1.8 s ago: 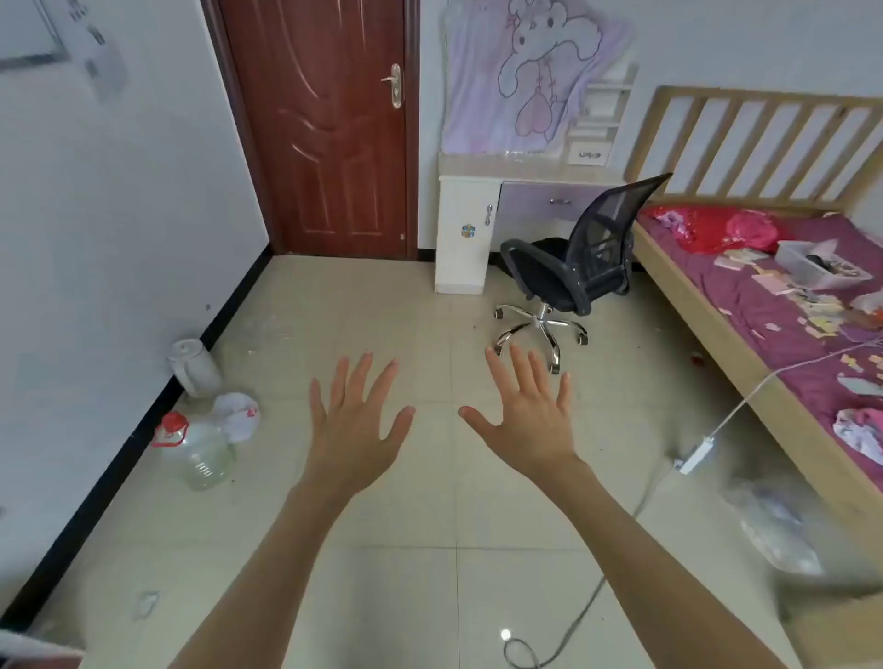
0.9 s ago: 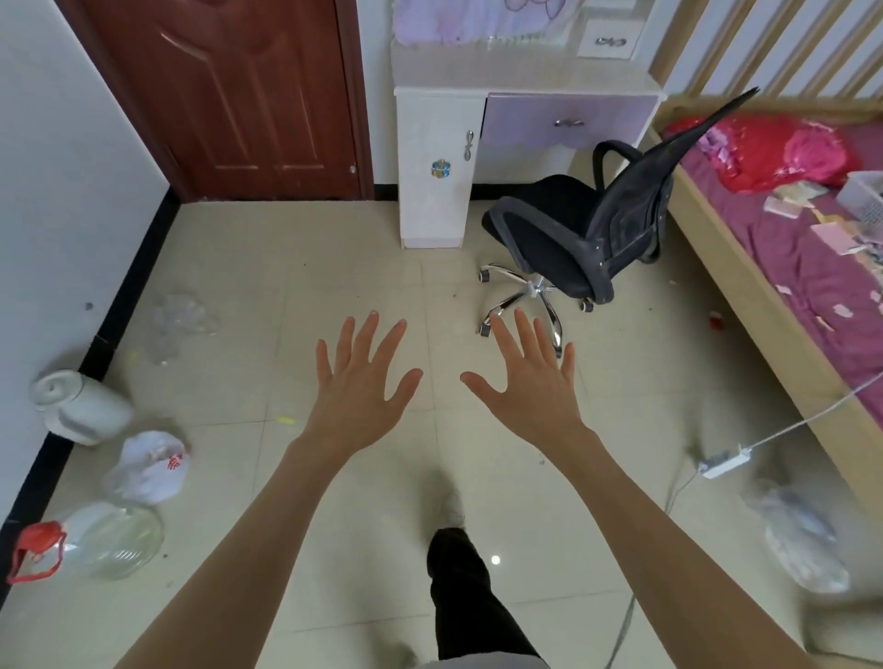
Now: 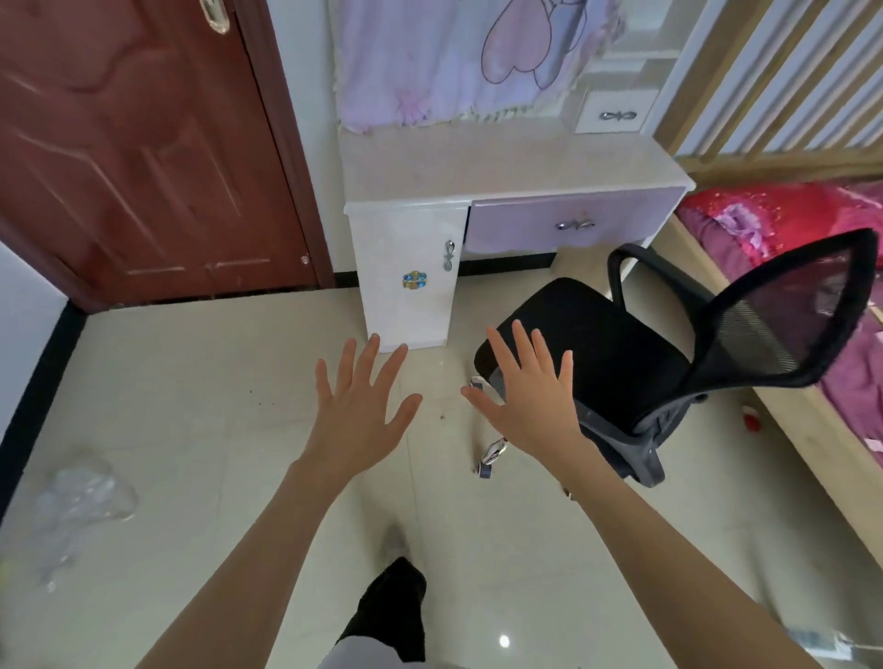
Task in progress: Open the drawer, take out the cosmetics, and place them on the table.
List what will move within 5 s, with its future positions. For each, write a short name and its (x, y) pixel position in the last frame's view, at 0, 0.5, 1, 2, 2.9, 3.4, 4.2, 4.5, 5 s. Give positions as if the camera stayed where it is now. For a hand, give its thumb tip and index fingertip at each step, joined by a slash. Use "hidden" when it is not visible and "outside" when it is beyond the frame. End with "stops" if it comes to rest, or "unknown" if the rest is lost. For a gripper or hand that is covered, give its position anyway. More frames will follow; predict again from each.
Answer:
black office chair: (628, 361) (628, 361) (628, 361) (628, 361) (628, 361) (628, 361) (628, 361) (628, 361) (604, 306)
left hand: (415, 396)/(398, 338) (446, 238)/(441, 219) (517, 181)/(516, 176) (529, 193)/(540, 191) stops
right hand: (463, 378)/(492, 318) (478, 241)/(507, 208) (538, 202)/(563, 187) (577, 214)/(574, 224) (594, 217)/(581, 235) (594, 216)/(582, 238) (577, 220)/(587, 240) (589, 219)/(588, 234) (635, 243)/(645, 256)

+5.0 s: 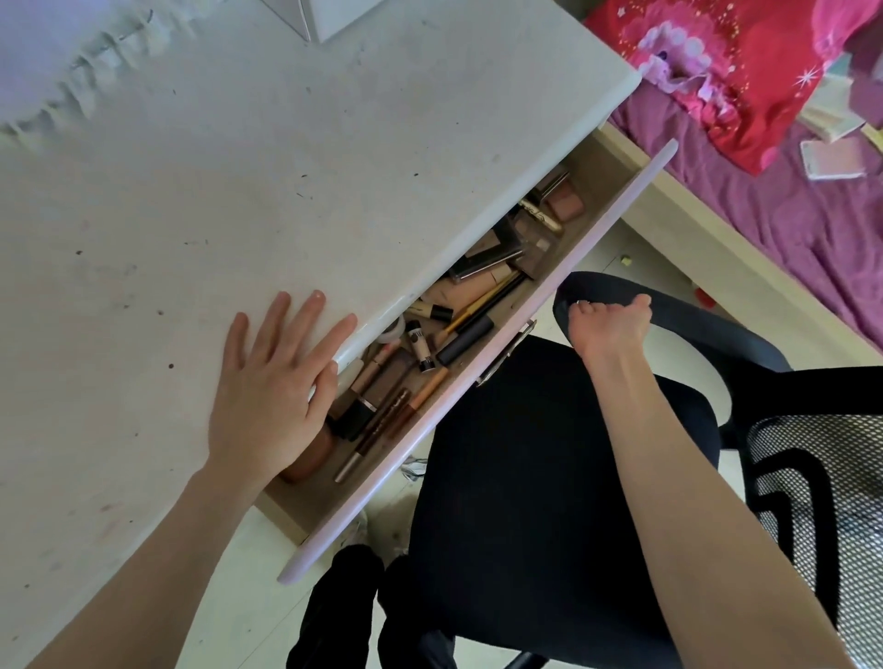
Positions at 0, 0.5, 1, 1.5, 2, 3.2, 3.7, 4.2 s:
lilac-fronted desk drawer: (462, 342) (463, 344) (484, 358) (486, 361) (493, 356) stops
black office chair: (607, 503) (596, 525) stops
white oval bottle: hidden hidden (363, 406) (363, 406) (363, 406) (368, 400) (88, 279) (12, 182)
square foundation bottle with black cap: (368, 401) (368, 401) (368, 401) (368, 401) (368, 401) (411, 437) (266, 245) (55, 115)
left hand: (326, 359)/(343, 315) (326, 361)/(342, 316) (330, 359)/(345, 316) (335, 364)/(346, 318) (344, 408)/(344, 350) (373, 413)/(351, 381) (119, 299)/(79, 283) (5, 171)/(12, 177)
right hand: (590, 300)/(628, 336) (473, 321)/(511, 311) (510, 373)/(527, 353) (511, 378)/(520, 361) (502, 432)/(504, 393) (437, 428)/(407, 400) (267, 288)/(283, 278) (76, 163)/(89, 154)

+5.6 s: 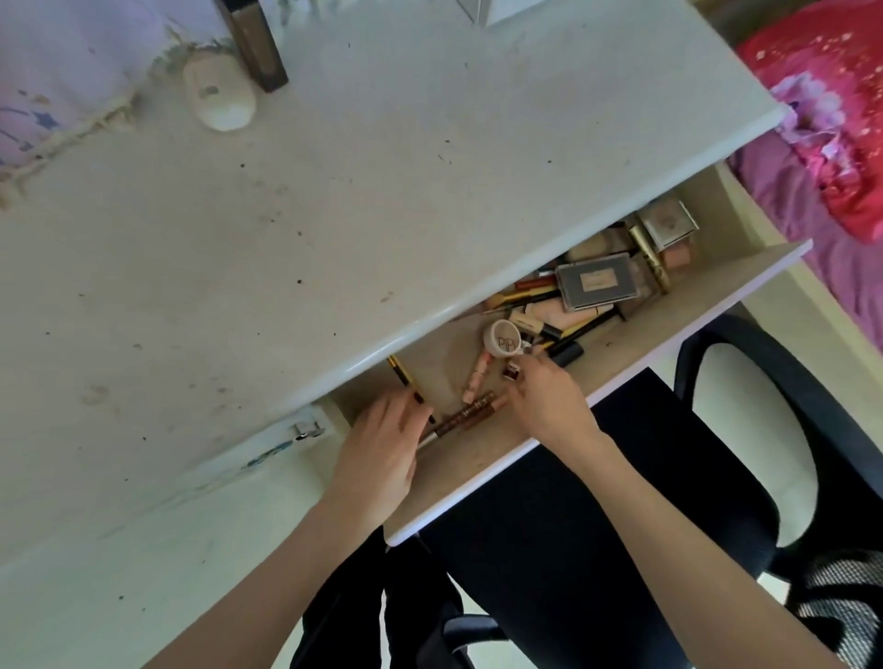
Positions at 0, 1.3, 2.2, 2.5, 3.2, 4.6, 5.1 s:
pink rounded compact: hidden (187, 339) outside outside hidden hidden hidden
small round white eyeshadow pot: (504, 338) (334, 293) (46, 303) (38, 305) stops
thin black and yellow makeup brushes: (408, 383) (408, 383) hidden hidden hidden (438, 302) (414, 153)
brown and pink lip gloss tubes: (464, 407) (464, 407) (464, 407) (464, 407) (461, 411) (525, 338) (452, 84)
left hand: (398, 459)/(422, 413) (182, 319)/(147, 298) outside (33, 378)/(7, 329) (410, 410)/(436, 369) (449, 298)/(473, 300) (411, 131)/(420, 120)
right hand: (508, 377)/(511, 356) (303, 324)/(323, 261) (47, 353)/(57, 268) (201, 373)/(227, 324) (485, 383)/(470, 361) (542, 359)/(528, 360) (470, 116)/(474, 119)

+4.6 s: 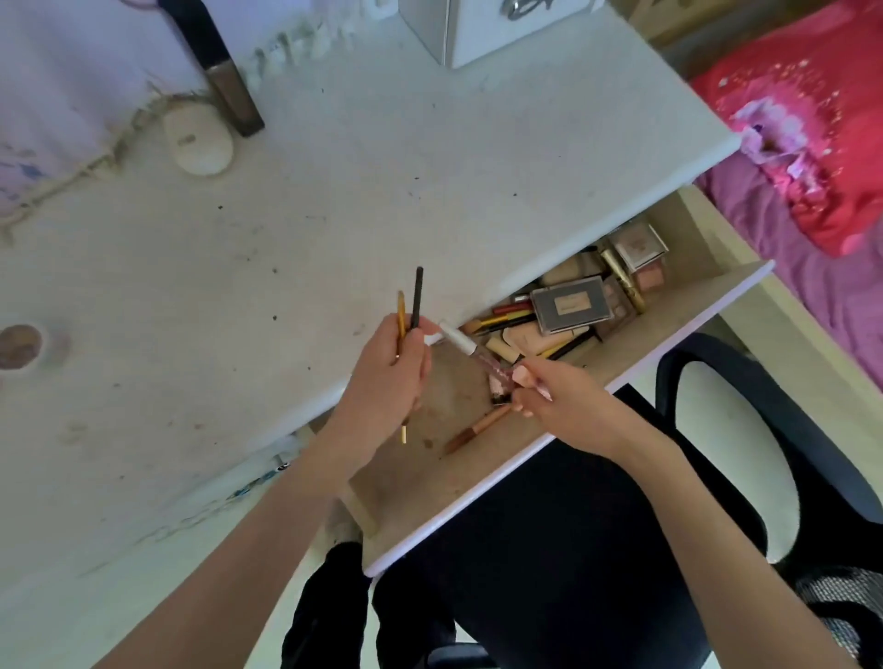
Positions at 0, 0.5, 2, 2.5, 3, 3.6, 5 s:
thin black and yellow makeup brushes: (410, 331) (385, 183) (397, 106) stops
brown and pink lip gloss tubes: (494, 364) (417, 123) (417, 79) stops
small white tube and orange cosmetic stick: (490, 407) (490, 407) (490, 407) (494, 385) (485, 409) (472, 424) (339, 101)
dark navy tube and beige concealer: (505, 350) (505, 350) (505, 350) (515, 374) (514, 389) (511, 395) (375, 104)
left hand: (416, 329)/(437, 331) (380, 169)/(389, 157) (452, 439)/(463, 408) (508, 381)/(491, 364) (495, 408)/(479, 403) (475, 429)/(473, 437) (344, 95)/(339, 97)
right hand: (510, 385)/(496, 386) (436, 152)/(439, 156) (541, 389)/(535, 371) (527, 352)/(521, 335) (525, 381)/(521, 372) (522, 394)/(523, 383) (372, 94)/(388, 95)

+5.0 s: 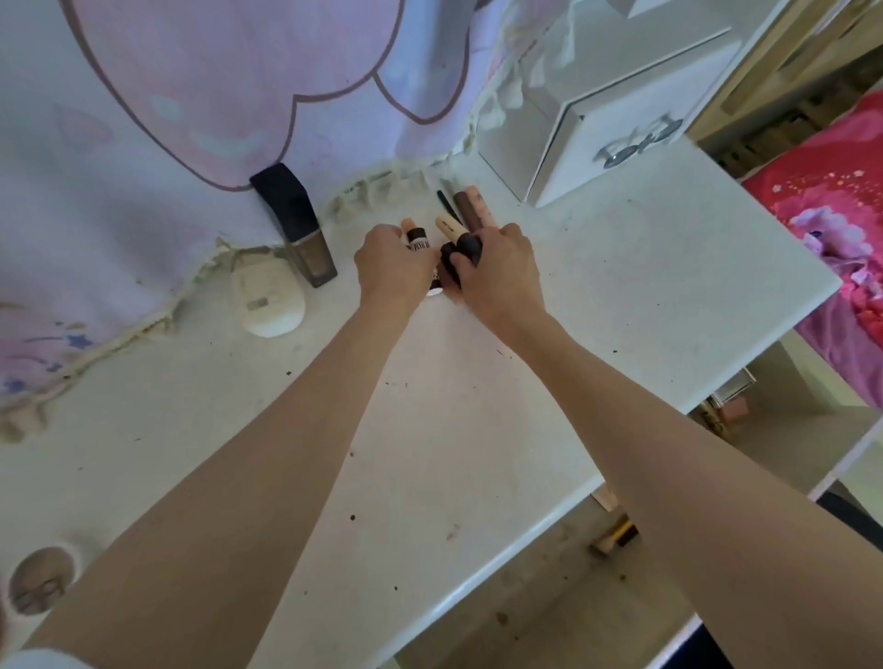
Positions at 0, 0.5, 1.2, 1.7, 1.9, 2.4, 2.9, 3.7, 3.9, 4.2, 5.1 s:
small white tube and orange cosmetic stick: (419, 248) (426, 259) (435, 260) stops
dark navy tube and beige concealer: (457, 250) (460, 268) (471, 267) stops
dusty pink lip tint tube: (524, 499) (524, 499) (524, 499) (538, 509) (544, 512) (558, 521) (586, 640) outside outside (129, 440) (422, 282)
dark rectangular palette with beige label: (662, 450) (662, 450) (662, 450) (655, 454) (649, 454) (643, 473) (689, 541) (166, 500) stops
left hand: (427, 244)/(422, 247) (436, 276)/(428, 275) (601, 614)/(606, 561) (545, 540)/(581, 479) (509, 558)/(537, 478) (544, 540)/(551, 488) (580, 640)/(597, 614) outside outside (175, 449)/(142, 421) (402, 276)/(392, 251)
right hand: (459, 246)/(470, 240) (485, 286)/(482, 265) (668, 555)/(660, 519) (663, 483)/(648, 428) (655, 479)/(647, 424) (623, 504)/(636, 442) (674, 568)/(654, 490) (157, 546)/(149, 466) (156, 500)/(178, 424) (341, 472)/(360, 395) (381, 432)/(423, 371)

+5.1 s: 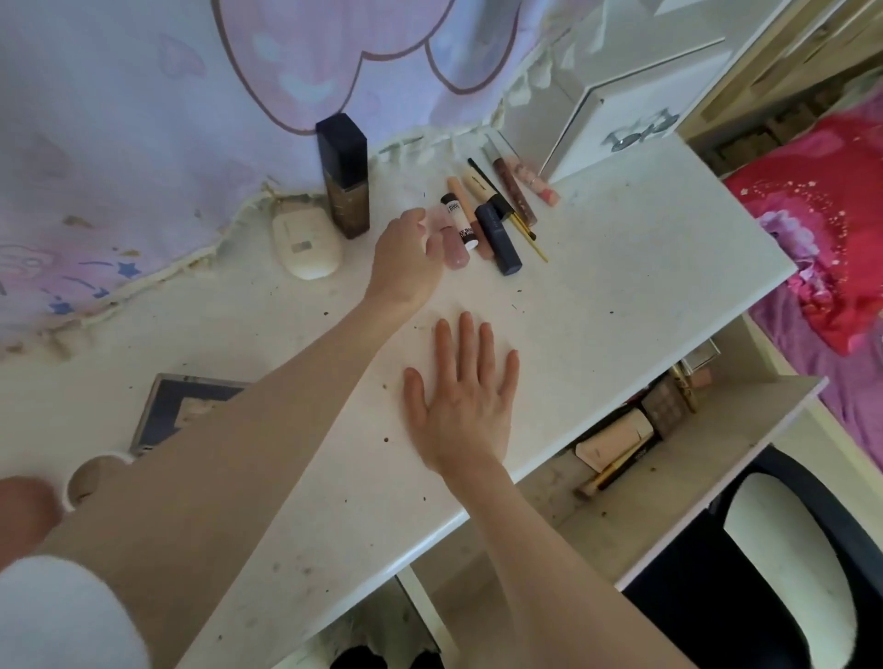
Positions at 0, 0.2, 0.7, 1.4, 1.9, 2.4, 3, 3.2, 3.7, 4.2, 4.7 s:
peach cosmetic tube: (614, 440) (614, 440) (614, 440) (634, 437) (623, 444) (663, 491) (402, 299) (407, 275) (390, 274) stops
clear square eyeshadow palette: (666, 406) (666, 406) (666, 406) (662, 405) (654, 408) (715, 443) (495, 387) (483, 382) (364, 415) (300, 477) (277, 488)
left hand: (432, 233)/(421, 211) (398, 302)/(407, 265) (485, 464)/(455, 401) (608, 461)/(630, 432) (606, 450)/(605, 428) (653, 500)/(640, 467) (392, 317)/(375, 290) (387, 297)/(377, 273) (271, 415)/(286, 386) (236, 521)/(235, 459) (384, 537)/(372, 458)
right hand: (414, 367)/(451, 317) (417, 365)/(449, 315) (545, 491)/(538, 430) (669, 412)/(668, 395) (653, 418)/(668, 390) (708, 434)/(714, 446) (503, 372)/(502, 375) (487, 367)/(487, 368) (394, 398)/(393, 379) (340, 477)/(358, 442) (440, 517)/(451, 450)

